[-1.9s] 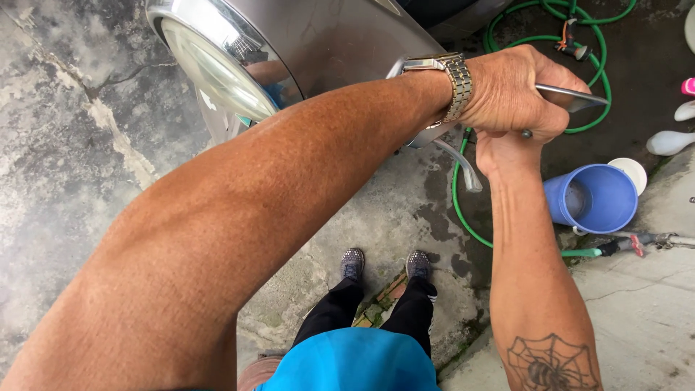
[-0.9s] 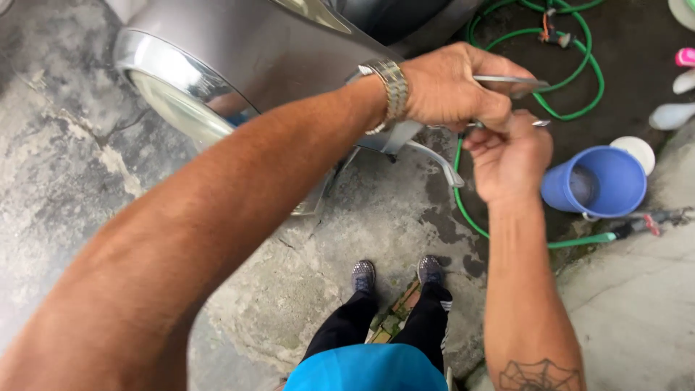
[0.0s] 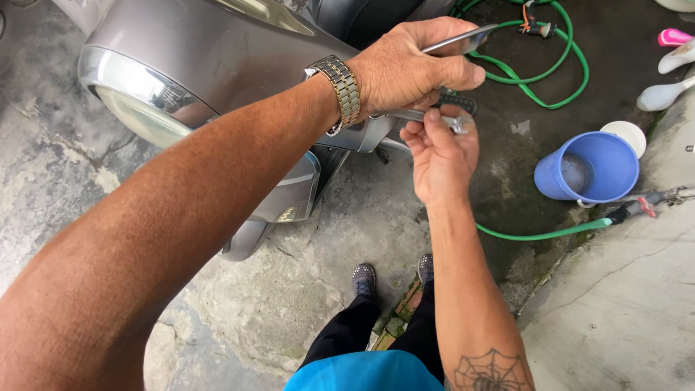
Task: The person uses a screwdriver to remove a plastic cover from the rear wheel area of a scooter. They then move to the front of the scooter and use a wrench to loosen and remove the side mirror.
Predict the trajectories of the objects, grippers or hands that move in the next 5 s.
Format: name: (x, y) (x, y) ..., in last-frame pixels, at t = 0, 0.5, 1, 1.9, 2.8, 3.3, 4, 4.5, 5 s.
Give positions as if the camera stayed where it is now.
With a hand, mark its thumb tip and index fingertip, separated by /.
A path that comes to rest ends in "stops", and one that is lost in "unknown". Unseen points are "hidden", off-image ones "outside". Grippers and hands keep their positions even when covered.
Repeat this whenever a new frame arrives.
round chrome side mirror: (462, 41) (457, 43) (454, 35) (467, 48) (466, 54) (467, 49) (470, 48) (471, 55) (471, 48)
silver open-end wrench: (421, 118) (440, 100) (462, 79) (459, 104) (421, 124) (421, 123) (422, 122) (451, 107) (419, 120)
left hand: (477, 77)/(484, 52) (457, 73)/(482, 32) (453, 69)/(433, 30) (483, 86)/(492, 44) (480, 84)/(495, 42) stops
right hand: (428, 114)/(442, 112) (418, 90)/(433, 73) (421, 72)/(430, 49) (434, 89)/(442, 92) (437, 109)/(442, 118) (471, 66)/(474, 69) (436, 109)/(437, 112) (467, 89)/(466, 84) (444, 111)/(446, 117)

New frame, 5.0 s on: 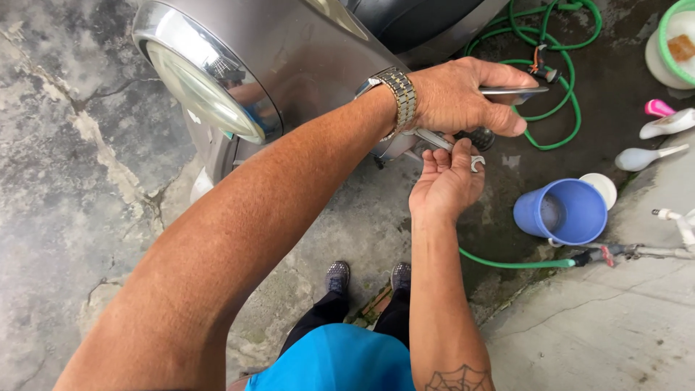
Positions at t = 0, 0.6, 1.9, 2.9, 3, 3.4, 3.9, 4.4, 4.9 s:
round chrome side mirror: (513, 93) (514, 95) (507, 102) (503, 101) (504, 101) (504, 100) (499, 101) (496, 96) (489, 103)
silver open-end wrench: (441, 143) hidden (460, 144) (452, 145) (446, 144) (484, 68) (443, 145) (470, 155) (510, 171)
left hand: (518, 131)/(535, 93) (518, 133)/(535, 95) (516, 136)/(528, 96) (515, 138)/(527, 97) (514, 137)/(528, 98) (516, 134)/(527, 93) (521, 134)/(522, 91) (518, 130)/(517, 85) (423, 136)/(423, 109)
right hand: (466, 140)/(466, 146) (503, 121)/(505, 111) (481, 137)/(481, 136) (472, 139)/(475, 142) (469, 137)/(467, 145) (473, 119)/(473, 111) (471, 135)/(462, 140) (495, 104)/(490, 102) (554, 91)/(541, 101)

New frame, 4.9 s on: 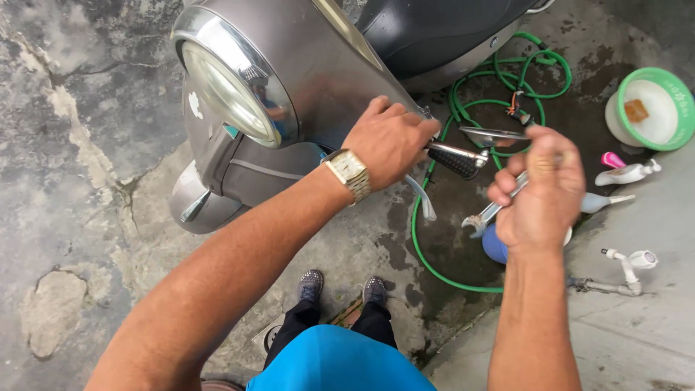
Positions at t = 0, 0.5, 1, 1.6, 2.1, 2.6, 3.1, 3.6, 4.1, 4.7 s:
round chrome side mirror: (492, 137) (491, 107) (488, 103) (443, 82) (425, 74) (380, 145) (396, 184) (451, 178) (474, 166) (410, 72)
silver open-end wrench: (504, 197) (479, 198) (441, 197) (457, 178) (476, 155) (493, 97) (447, 165) (588, 177) (503, 229) hidden
left hand: (429, 157)/(433, 134) (406, 143)/(406, 133) (406, 136)/(406, 132) (410, 136)/(411, 129) (410, 142)/(404, 130) (409, 147)/(412, 125) (399, 150)/(412, 139) (391, 139)/(422, 134) (407, 140)/(411, 142) (406, 143)/(410, 132)
right hand: (547, 135)/(534, 141) (440, 123)/(454, 133) (439, 112)/(442, 131) (416, 122)/(431, 109) (403, 94)/(414, 89) (395, 164)/(359, 159) (375, 209)/(391, 127) (478, 186)/(477, 164) (457, 154)/(479, 141) (404, 102)/(416, 49)

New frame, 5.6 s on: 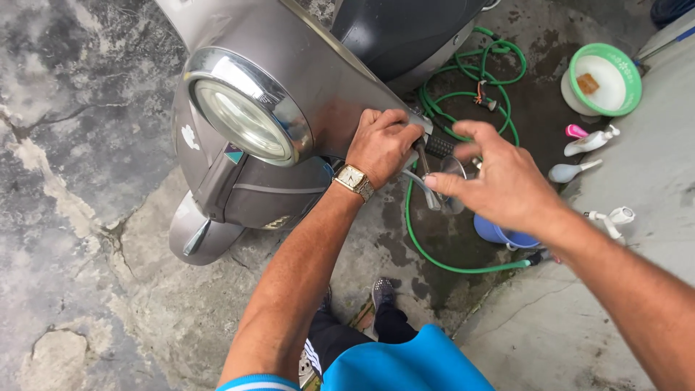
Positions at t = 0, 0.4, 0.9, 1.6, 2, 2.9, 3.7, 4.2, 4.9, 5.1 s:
round chrome side mirror: (451, 182) (438, 179) (479, 140) (398, 106) (399, 144) (413, 168) (480, 140) (468, 96) (417, 93) (406, 93)
silver open-end wrench: hidden (562, 165) (544, 141) (515, 102) (515, 101) (527, 158) (552, 200) hidden hidden hidden
left hand: (410, 137)/(418, 135) (407, 142)/(417, 137) (411, 132)/(415, 140) (413, 144)/(403, 136) (403, 146)/(398, 144) (408, 143)/(418, 135) (412, 133)/(428, 128) (412, 143)/(426, 127) (414, 146)/(402, 138) (407, 142)/(406, 131)
right hand: (431, 180)/(450, 139) (455, 185)/(460, 159) (464, 150)/(499, 105) (401, 124)/(388, 101) (417, 146)/(388, 145) (407, 181)/(428, 161) (461, 148)/(467, 141) (464, 118)/(461, 84) (428, 118)/(402, 80) (424, 114)/(392, 82)

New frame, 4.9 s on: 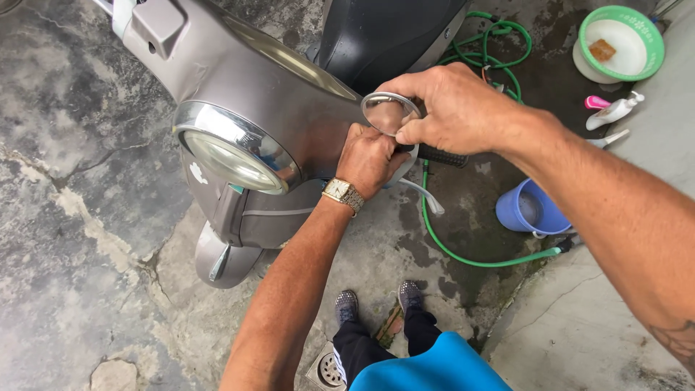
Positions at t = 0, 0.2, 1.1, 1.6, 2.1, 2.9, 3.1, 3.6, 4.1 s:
round chrome side mirror: (390, 113) (379, 114) (462, 172) (470, 120) (393, 87) (481, 136) (468, 124) (446, 81) (425, 73)
silver open-end wrench: hidden hidden hidden (526, 177) (517, 181) (505, 186) (503, 188) (461, 157) (426, 189)
left hand: (407, 156)/(393, 150) (399, 153)/(396, 142) (405, 150)/(407, 149) (407, 157)/(402, 147) (406, 154)/(390, 153) (408, 152)/(401, 147) (408, 152)/(403, 147) (406, 155)/(403, 139) (409, 156)/(402, 145)
right hand: (404, 136)/(375, 101) (399, 133)/(365, 105) (452, 184)/(458, 137) (449, 143)/(455, 116) (376, 120)/(385, 58) (484, 156)/(481, 115) (468, 126)/(478, 102) (421, 82)/(453, 75) (406, 123)/(410, 125)

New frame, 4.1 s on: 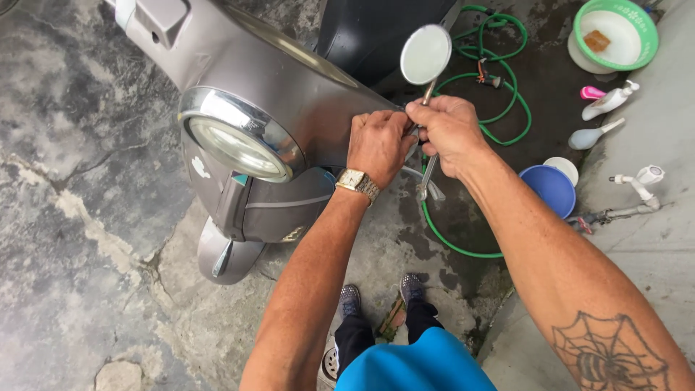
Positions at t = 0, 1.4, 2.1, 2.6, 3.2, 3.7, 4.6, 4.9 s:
round chrome side mirror: (426, 56) (271, 228) (49, 203) outside (146, 38) (234, 60) (272, 120) (273, 115)
silver open-end wrench: (429, 172) (294, 310) (44, 269) outside (92, 61) (198, 64) (242, 117) (252, 108)
left hand: (412, 140)/(405, 129) (224, 320)/(226, 299) outside outside (100, 38)/(109, 36) (201, 64)/(213, 62) (234, 92)/(240, 94) (246, 98)/(254, 100)
right hand: (408, 106)/(412, 109) (271, 265)/(270, 267) (36, 225)/(44, 228) outside (124, 38)/(129, 42) (221, 56)/(215, 60) (264, 113)/(265, 120) (269, 113)/(266, 115)

